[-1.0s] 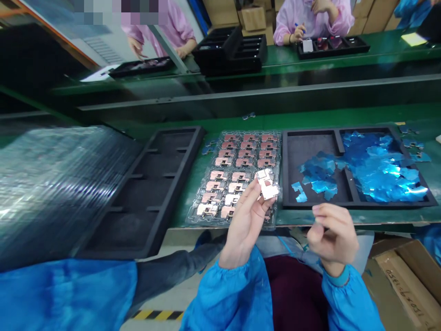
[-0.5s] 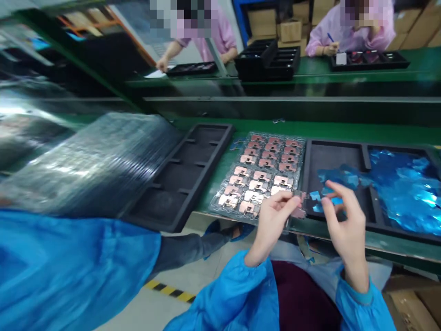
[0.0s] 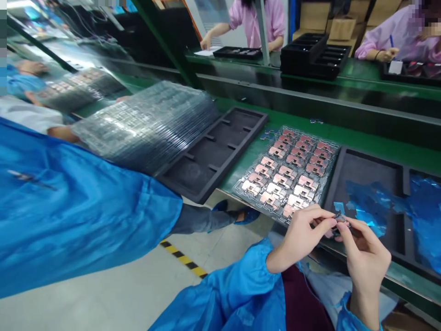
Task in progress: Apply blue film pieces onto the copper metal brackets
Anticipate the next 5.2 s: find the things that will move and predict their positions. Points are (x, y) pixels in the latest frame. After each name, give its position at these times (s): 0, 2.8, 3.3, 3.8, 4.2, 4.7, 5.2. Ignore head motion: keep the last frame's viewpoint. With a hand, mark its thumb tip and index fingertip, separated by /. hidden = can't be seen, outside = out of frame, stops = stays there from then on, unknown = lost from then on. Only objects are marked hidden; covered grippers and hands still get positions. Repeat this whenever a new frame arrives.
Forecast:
copper metal bracket: (338, 223) hidden hidden hidden (335, 218) (336, 221) (346, 210)
clear plastic tray: hidden hidden (130, 60) (122, 90) (243, 144) (278, 174) (279, 171)

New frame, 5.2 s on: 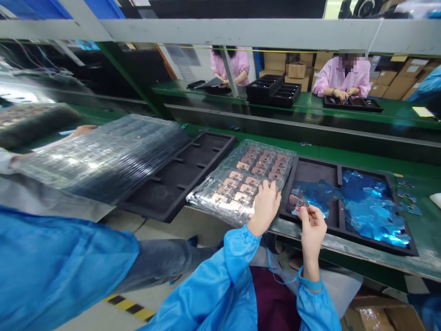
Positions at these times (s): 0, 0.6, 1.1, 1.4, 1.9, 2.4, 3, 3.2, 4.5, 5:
copper metal bracket: (298, 202) (305, 197) (304, 198) (304, 198) (305, 199) stops
clear plastic tray: (245, 181) (246, 180) (251, 179) (254, 181) (255, 186) (255, 185) (251, 182) (251, 183) (250, 187) (252, 188)
left hand: (276, 192)/(275, 186) (280, 195)/(281, 186) (279, 194)/(278, 184) (281, 197)/(281, 185) (276, 196)/(275, 185) (251, 194)/(248, 181) (252, 193)/(248, 180) (252, 193)/(247, 180) (257, 188)/(250, 177) (257, 187)/(251, 179)
right hand: (303, 207)/(304, 209) (311, 204)/(313, 207) stops

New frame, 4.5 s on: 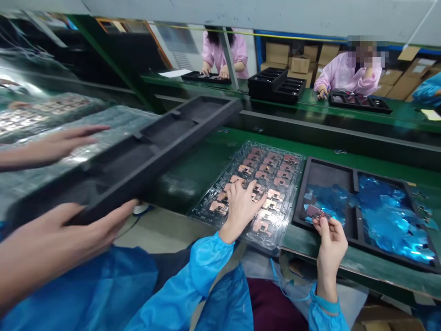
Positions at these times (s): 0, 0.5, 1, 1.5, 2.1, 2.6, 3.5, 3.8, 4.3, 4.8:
copper metal bracket: (316, 212) (315, 214) (309, 219) (279, 247) (267, 235) (272, 226) (280, 162) (281, 162) hidden hidden
copper metal bracket: (340, 152) (340, 152) (340, 152) (340, 152) (340, 152) (340, 152) (340, 152) (340, 152) (340, 152) (391, 157)
left hand: (261, 195)/(253, 182) (261, 194)/(255, 184) (265, 195)/(258, 184) (215, 187)/(205, 177) (210, 194)/(206, 191) (265, 224)/(269, 215) (276, 160)/(276, 160) (277, 169)/(280, 167) (346, 164)/(348, 162) (371, 158)/(368, 159)
right hand: (322, 220)/(324, 222) (322, 220)/(324, 222) (315, 224)/(318, 225) (285, 248)/(286, 251) (276, 231)/(278, 237) (281, 227)/(284, 231) (322, 236)/(320, 232) (323, 236)/(319, 232) (342, 244)/(339, 238) (339, 244)/(337, 239)

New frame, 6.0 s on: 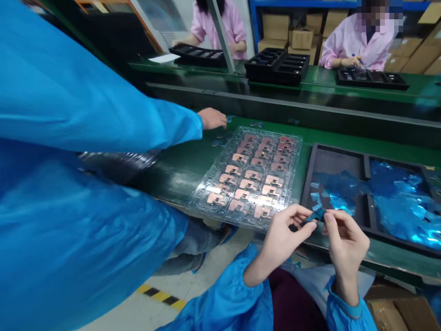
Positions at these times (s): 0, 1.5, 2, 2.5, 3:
copper metal bracket: (315, 216) (308, 222) (301, 208) (290, 207) hidden
left hand: (316, 224)/(314, 219) (315, 226)/(308, 217) (308, 207)/(303, 204) (294, 198)/(289, 201) unknown
right hand: (326, 214)/(323, 214) (320, 232)/(316, 223) (328, 248)/(320, 246) (364, 193)/(363, 184) (342, 209)/(347, 194)

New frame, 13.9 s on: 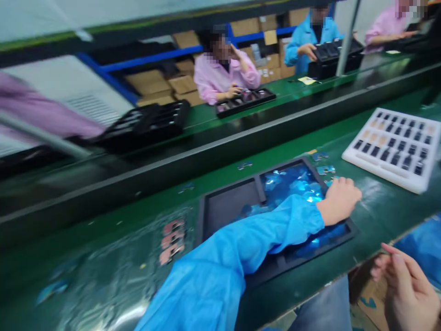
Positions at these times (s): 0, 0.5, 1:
metal bracket with blue film: (245, 165) (245, 162) (166, 293)
left hand: (351, 200)/(350, 199) (254, 160)/(250, 153) (190, 300)/(185, 300)

